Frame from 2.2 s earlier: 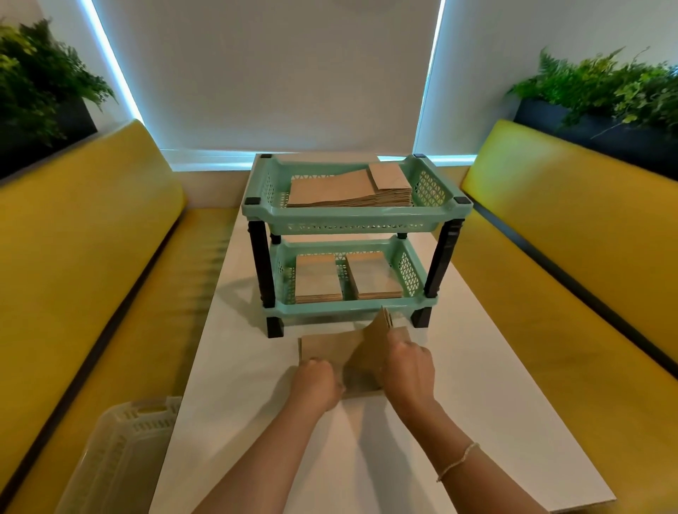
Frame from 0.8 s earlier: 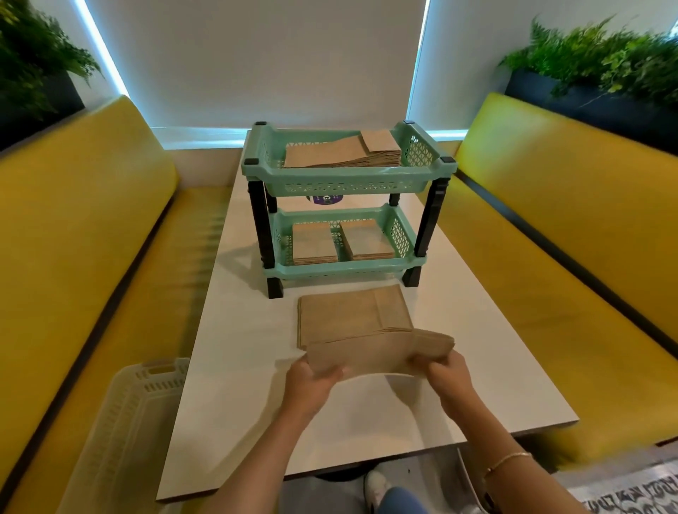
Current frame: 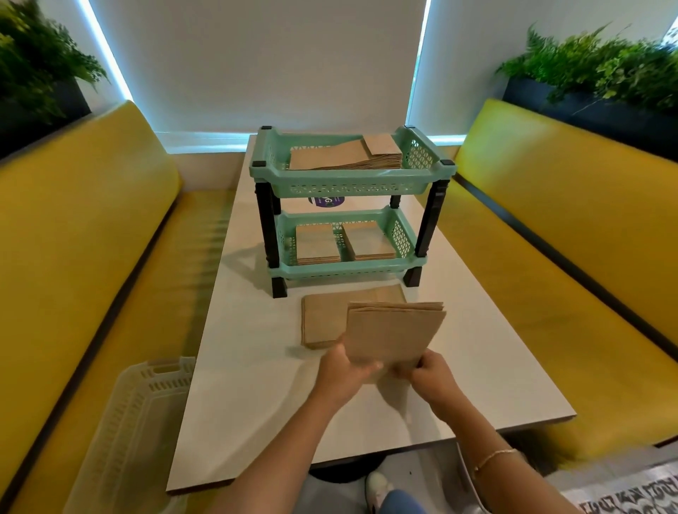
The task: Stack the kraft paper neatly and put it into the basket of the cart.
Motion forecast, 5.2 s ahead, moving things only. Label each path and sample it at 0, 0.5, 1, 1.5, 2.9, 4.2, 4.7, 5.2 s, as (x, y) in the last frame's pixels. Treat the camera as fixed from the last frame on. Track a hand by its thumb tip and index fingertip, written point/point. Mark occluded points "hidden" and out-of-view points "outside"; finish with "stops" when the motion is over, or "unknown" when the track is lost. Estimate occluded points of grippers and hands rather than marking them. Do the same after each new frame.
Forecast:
bundle of kraft paper bags: (390, 337) (386, 326) (384, 340) (357, 154) (342, 152) stops
bundle of kraft paper bags: (334, 313) (334, 313) (334, 313) (334, 313) (334, 313) (351, 308) (352, 305) (380, 352)
left hand: (382, 363)/(369, 340) (342, 326)/(343, 307) (345, 334)/(354, 331) (362, 202)/(358, 190) (312, 155)/(292, 160) (332, 330)/(322, 321) (335, 329)/(313, 306) (356, 359)/(340, 334)
right hand: (399, 371)/(392, 359) (423, 342)/(427, 325) (418, 339)/(419, 330) (379, 236)/(376, 235) (394, 140)/(394, 147) (377, 307)/(382, 289) (385, 310)/(387, 295) (410, 368)/(406, 348)

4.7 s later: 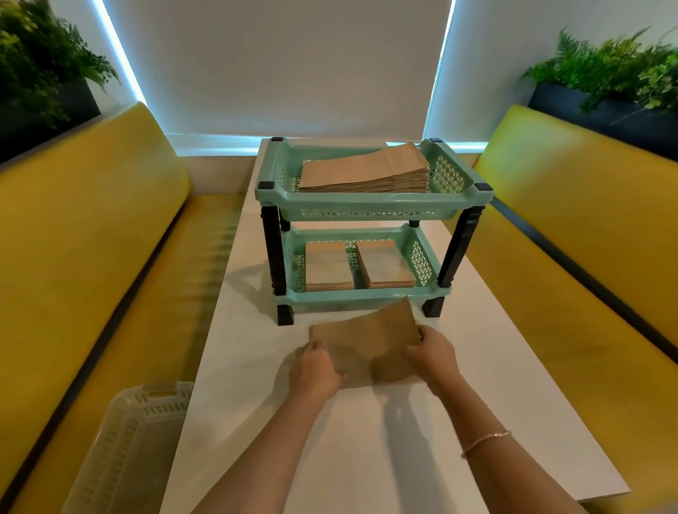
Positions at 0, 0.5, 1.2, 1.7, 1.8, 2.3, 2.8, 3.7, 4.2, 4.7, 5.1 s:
bundle of kraft paper bags: (367, 342) (397, 405) (399, 395) (400, 391) (397, 388) (395, 376) (393, 393) (368, 126) (361, 168) (372, 159) (365, 164)
left hand: (346, 368)/(322, 338) (370, 414)/(353, 383) (364, 407)/(347, 382) (401, 415)/(386, 388) (398, 411)/(382, 382) (337, 383)/(356, 373) (352, 392)/(358, 373) (306, 116)/(295, 98) (310, 167)/(312, 176) (338, 135)/(321, 125) (368, 341)/(357, 339)
right hand: (404, 351)/(406, 331) (433, 427)/(429, 404) (454, 402)/(458, 395) (416, 437)/(406, 415) (416, 427)/(406, 407) (441, 395)/(448, 379) (431, 417)/(436, 393) (423, 130)/(424, 124) (418, 154)/(419, 158) (424, 122)/(431, 123) (421, 338)/(431, 323)

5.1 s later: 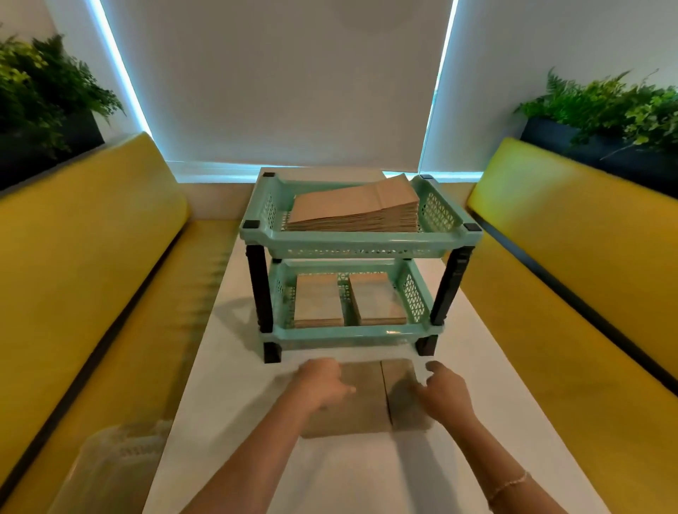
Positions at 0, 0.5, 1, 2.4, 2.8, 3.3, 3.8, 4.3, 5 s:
bundle of kraft paper bags: (366, 397) (357, 391) (356, 387) (389, 426) (389, 430) (382, 454) (379, 462) (368, 431) (360, 142)
left hand: (355, 386)/(344, 382) (336, 414)/(326, 390) (338, 415)/(324, 382) (366, 405)/(359, 392) (365, 474)/(347, 430) (334, 445)/(330, 416) (339, 486)/(332, 458) (363, 386)/(365, 377) (293, 158)/(296, 153)
right hand: (412, 381)/(423, 364) (394, 398)/(409, 363) (389, 397)/(411, 358) (410, 474)/(416, 459) (387, 473)/(386, 454) (434, 480)/(436, 463) (416, 487)/(419, 467) (362, 366)/(345, 339) (408, 138)/(411, 130)

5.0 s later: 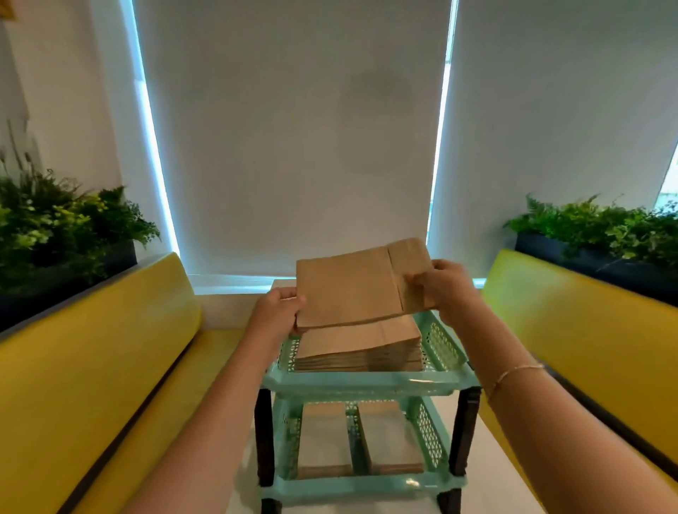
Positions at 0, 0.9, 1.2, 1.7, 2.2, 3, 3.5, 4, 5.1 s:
bundle of kraft paper bags: (362, 284) (361, 329) stops
bundle of kraft paper bags: outside outside outside outside outside outside outside outside (405, 426)
left hand: (303, 300)/(306, 295) (316, 331)/(311, 342) (370, 361)/(366, 353) outside outside outside outside outside (343, 502)/(331, 469)
right hand: (405, 281)/(407, 273) (401, 317)/(406, 327) (405, 355)/(405, 341) outside outside outside outside outside outside

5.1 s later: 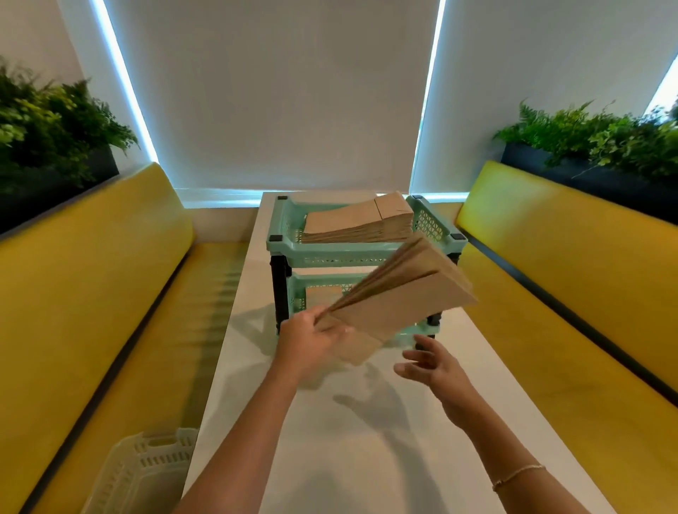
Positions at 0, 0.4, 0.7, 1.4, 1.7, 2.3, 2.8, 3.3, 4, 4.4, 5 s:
bundle of kraft paper bags: (392, 299) (333, 194) (367, 163) (363, 205) hidden hidden hidden hidden hidden hidden hidden
thick stack of kraft paper bags: (359, 232) (359, 232) (359, 232) (359, 232) (364, 221) (360, 219) (367, 197) (364, 211) (363, 209) (363, 208) (359, 214)
left hand: (351, 323)/(340, 306) (353, 233)/(339, 233) (319, 167)/(307, 158) (334, 215)/(316, 223) (338, 222)/(320, 227) (338, 224)/(317, 224) (343, 197)/(313, 183) (370, 228)/(357, 189) (372, 231)/(361, 179) (371, 230)/(359, 178) (354, 231)/(355, 198)
right hand: (391, 367)/(406, 338) (378, 252)/(378, 237) (413, 178)/(412, 172) (402, 199)/(405, 205) (385, 196)/(392, 221) (373, 214)/(385, 224) (394, 223)/(386, 202) (399, 235)/(386, 225) (424, 155)/(398, 186) (421, 155)/(385, 186) (382, 227)/(372, 189)

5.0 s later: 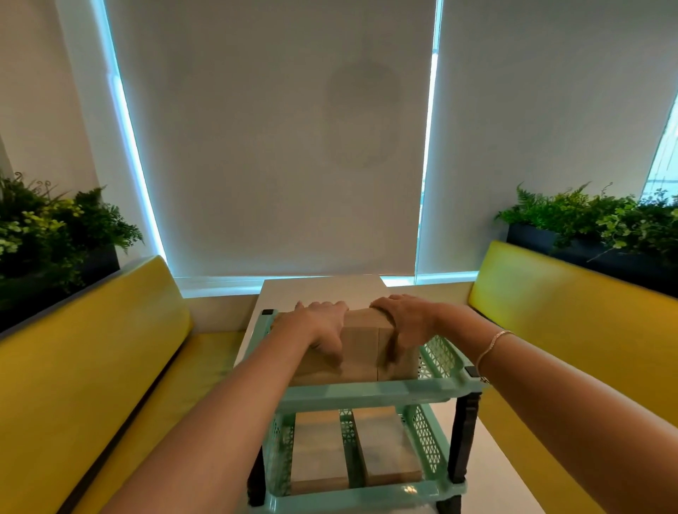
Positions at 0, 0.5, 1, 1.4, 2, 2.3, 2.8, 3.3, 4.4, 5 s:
thick stack of kraft paper bags: (350, 347) (348, 342) (349, 343) (341, 308) (352, 318) (353, 316) (353, 317) (354, 322) (345, 349) (348, 348)
left hand: (346, 362)/(348, 317) (306, 347)/(298, 325) (305, 354)/(295, 323) (321, 274)/(322, 255) (348, 284)/(323, 241) (335, 380)/(321, 317) (338, 372)/(333, 331) (307, 310)/(306, 305) (325, 315)/(319, 332) (302, 283)/(285, 300)
right hand: (379, 357)/(367, 306) (395, 347)/(384, 308) (397, 353)/(391, 311) (390, 354)/(388, 317) (365, 373)/(358, 334) (368, 377)/(359, 341) (361, 285)/(366, 260) (398, 324)/(400, 319) (388, 349)/(392, 354) (386, 317)/(397, 320)

